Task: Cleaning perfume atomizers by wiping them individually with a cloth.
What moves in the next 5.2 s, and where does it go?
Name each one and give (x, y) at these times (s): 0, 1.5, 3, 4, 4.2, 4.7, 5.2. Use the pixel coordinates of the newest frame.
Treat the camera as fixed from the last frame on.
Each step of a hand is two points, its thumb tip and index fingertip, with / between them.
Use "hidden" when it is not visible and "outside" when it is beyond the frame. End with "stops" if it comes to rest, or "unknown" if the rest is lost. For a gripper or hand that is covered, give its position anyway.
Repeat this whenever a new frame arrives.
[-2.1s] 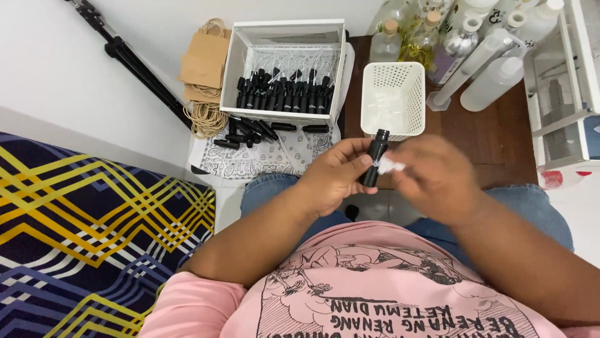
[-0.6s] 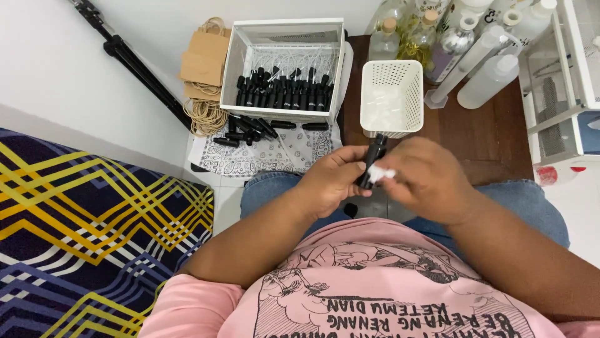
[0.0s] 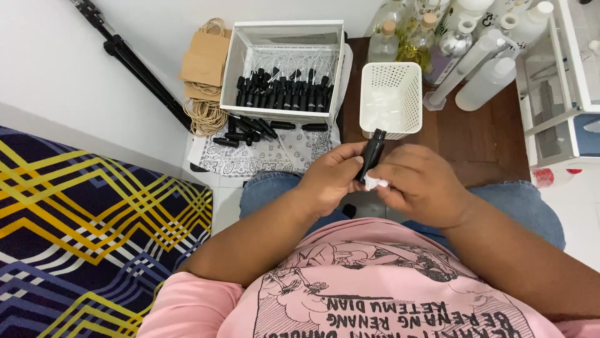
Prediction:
small white wiping cloth: (375, 182) (389, 148) (431, 159) (412, 169) stops
black atomizer bottle: (371, 156) (371, 166) (279, 119) (257, 96) stops
left hand: (361, 157)/(373, 147) (362, 171)/(367, 152) (283, 129)/(280, 121) (266, 101)/(257, 99) (265, 98)/(252, 94) (307, 140)/(309, 130) (318, 142)/(312, 139)
right hand: (375, 181)/(374, 174) (391, 150)/(390, 139) (432, 157)/(433, 161) (412, 167)/(413, 169) (412, 166)/(414, 168) (410, 168)/(414, 169) (415, 169)/(415, 167)

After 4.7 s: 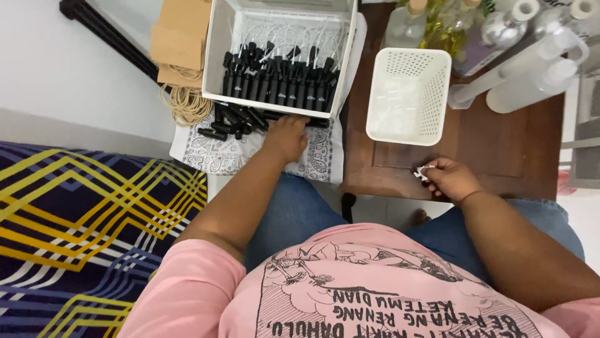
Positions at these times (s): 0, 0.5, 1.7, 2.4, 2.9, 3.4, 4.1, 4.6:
small white wiping cloth: (423, 172) (426, 174) (407, 256) (390, 265) (399, 248) (388, 266) (396, 262) (376, 273)
black atomizer bottle: (316, 123) (316, 131) (398, 242) (383, 257) (378, 254) (377, 250) (382, 248) (385, 230)
left hand: (305, 135)/(308, 121) (317, 137)/(312, 131) (390, 255)/(393, 211) (386, 272)/(380, 222) (384, 273)/(377, 221) (373, 244)/(385, 216) (370, 235)/(381, 209) (370, 227)/(376, 197)
right hand: (420, 171)/(424, 172) (426, 177)/(426, 173) (408, 258)/(405, 249) (392, 270)/(390, 256) (399, 257)/(397, 242) (388, 275)/(388, 254) (398, 269)/(396, 249) (380, 279)/(377, 263)

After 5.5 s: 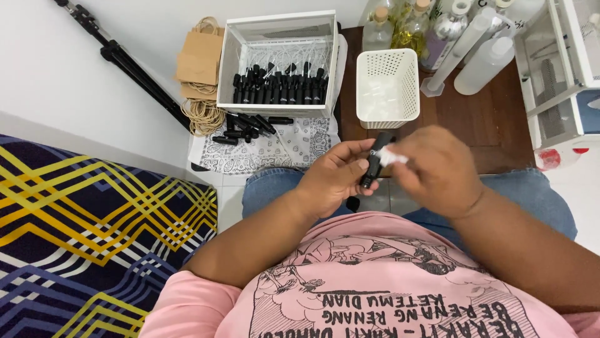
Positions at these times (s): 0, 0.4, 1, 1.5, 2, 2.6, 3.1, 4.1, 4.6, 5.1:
small white wiping cloth: (390, 157) (392, 149) (381, 162) (402, 125) (439, 138) (433, 141) (433, 139) (431, 141) (426, 146) (411, 128)
black atomizer bottle: (376, 160) (373, 161) (371, 157) (366, 155) (249, 86) (246, 86) (245, 92) (246, 96) (246, 96) hidden
black atomizer bottle: (280, 120) (280, 120) (280, 120) (280, 120) (280, 120) (280, 120) (280, 120) (280, 120) (286, 129) (324, 128)
left hand: (365, 164)/(373, 146) (363, 163)/(376, 148) (364, 158)/(373, 151) (362, 155)/(370, 147) (246, 95)/(239, 89) (244, 92)/(237, 85) (254, 98)/(246, 99) (283, 134)/(285, 135) (279, 139)/(286, 130) (316, 122)/(329, 119)
right hand: (391, 162)/(388, 150) (394, 154)/(393, 143) (380, 166)/(376, 157) (404, 131)/(404, 119) (439, 136)/(443, 135) (433, 138)/(434, 139) (432, 136)/(431, 137) (430, 139)/(429, 139) (425, 143)/(427, 146) (411, 128)/(410, 126)

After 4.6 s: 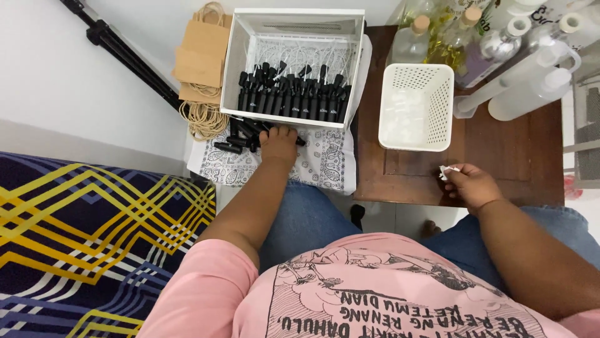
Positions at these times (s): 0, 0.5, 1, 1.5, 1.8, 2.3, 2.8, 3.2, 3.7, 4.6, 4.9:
small white wiping cloth: (446, 172) (437, 164) (459, 210) (452, 247) (460, 240) (475, 219) (453, 243) (437, 237) (450, 183) (435, 183) (434, 184)
black atomizer bottle: (294, 139) (343, 164) (430, 220) (438, 207) (440, 207) (448, 210) (441, 204) (435, 201) (332, 118) (323, 95) (327, 94)
left hand: (286, 148)/(293, 137) (333, 153)/(347, 148) (419, 205)/(425, 196) (426, 192)/(439, 183) (434, 218)/(441, 186) (434, 230)/(439, 194) (429, 217)/(438, 188) (422, 215)/(426, 186) (338, 137)/(329, 124) (338, 116)/(332, 112) (337, 118)/(333, 102)
right hand: (445, 169)/(446, 172) (438, 164)/(437, 160) (459, 216)/(457, 203) (458, 250)/(456, 242) (466, 243)/(462, 237) (484, 226)/(480, 215) (457, 249)/(458, 240) (440, 237)/(440, 232) (451, 184)/(452, 189) (436, 182)/(438, 185) (435, 183)/(438, 187)

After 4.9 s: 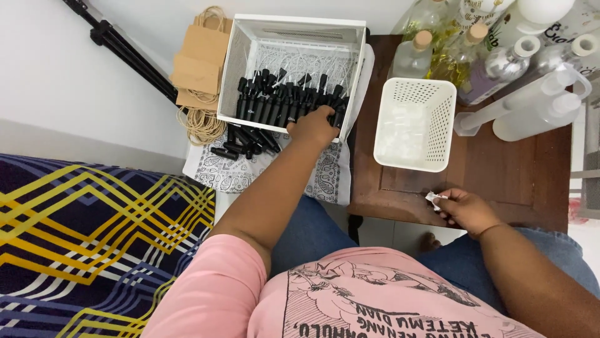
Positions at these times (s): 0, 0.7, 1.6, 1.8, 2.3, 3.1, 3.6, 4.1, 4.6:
small white wiping cloth: (434, 199) (435, 198) (434, 198) (434, 198) (435, 198) (435, 196) (433, 202) (444, 182) (363, 273)
black atomizer bottle: (270, 142) (270, 142) (270, 142) (270, 142) (270, 142) (270, 142) (282, 152) (286, 149) (357, 233)
left hand: (334, 129)/(332, 113) (334, 122)/(330, 128) (322, 132)/(325, 132) (321, 131)/(326, 127) (330, 123)/(336, 110) (269, 147)/(260, 137) (281, 157)/(281, 145) (286, 152)/(285, 138) (348, 243)/(367, 225)
right hand: (434, 199)/(437, 202) (435, 199)/(437, 202) (435, 198)/(437, 201) (435, 198)/(437, 200) (436, 198)/(439, 200) (435, 196)/(438, 198) (434, 203)/(436, 205) (445, 185)/(444, 181) (373, 273)/(359, 265)

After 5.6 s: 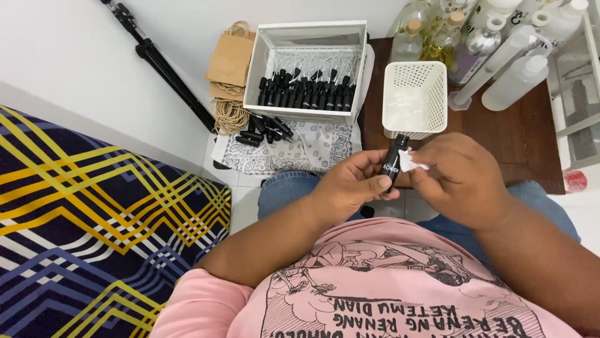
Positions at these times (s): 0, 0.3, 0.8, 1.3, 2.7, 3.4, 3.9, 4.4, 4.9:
small white wiping cloth: (410, 161) (399, 177) (384, 194) (382, 201) (391, 178) (424, 150) (446, 162) stops
black atomizer bottle: (394, 161) (389, 167) (378, 174) (379, 174) (386, 168) (400, 161) (273, 96) (263, 91) (264, 90)
left hand: (387, 183)/(396, 156) (382, 185)/(394, 165) (371, 188)/(385, 170) (367, 182)/(373, 168) (376, 187)/(378, 165) (390, 177)/(395, 154) (278, 104)/(267, 92) (261, 109)/(261, 94) (266, 110)/(265, 100)
right hand: (417, 166)/(416, 155) (403, 177)/(402, 179) (393, 190)/(388, 193) (386, 201)/(385, 197) (395, 179)/(392, 175) (429, 155)/(430, 147) (446, 162)/(446, 162) stops

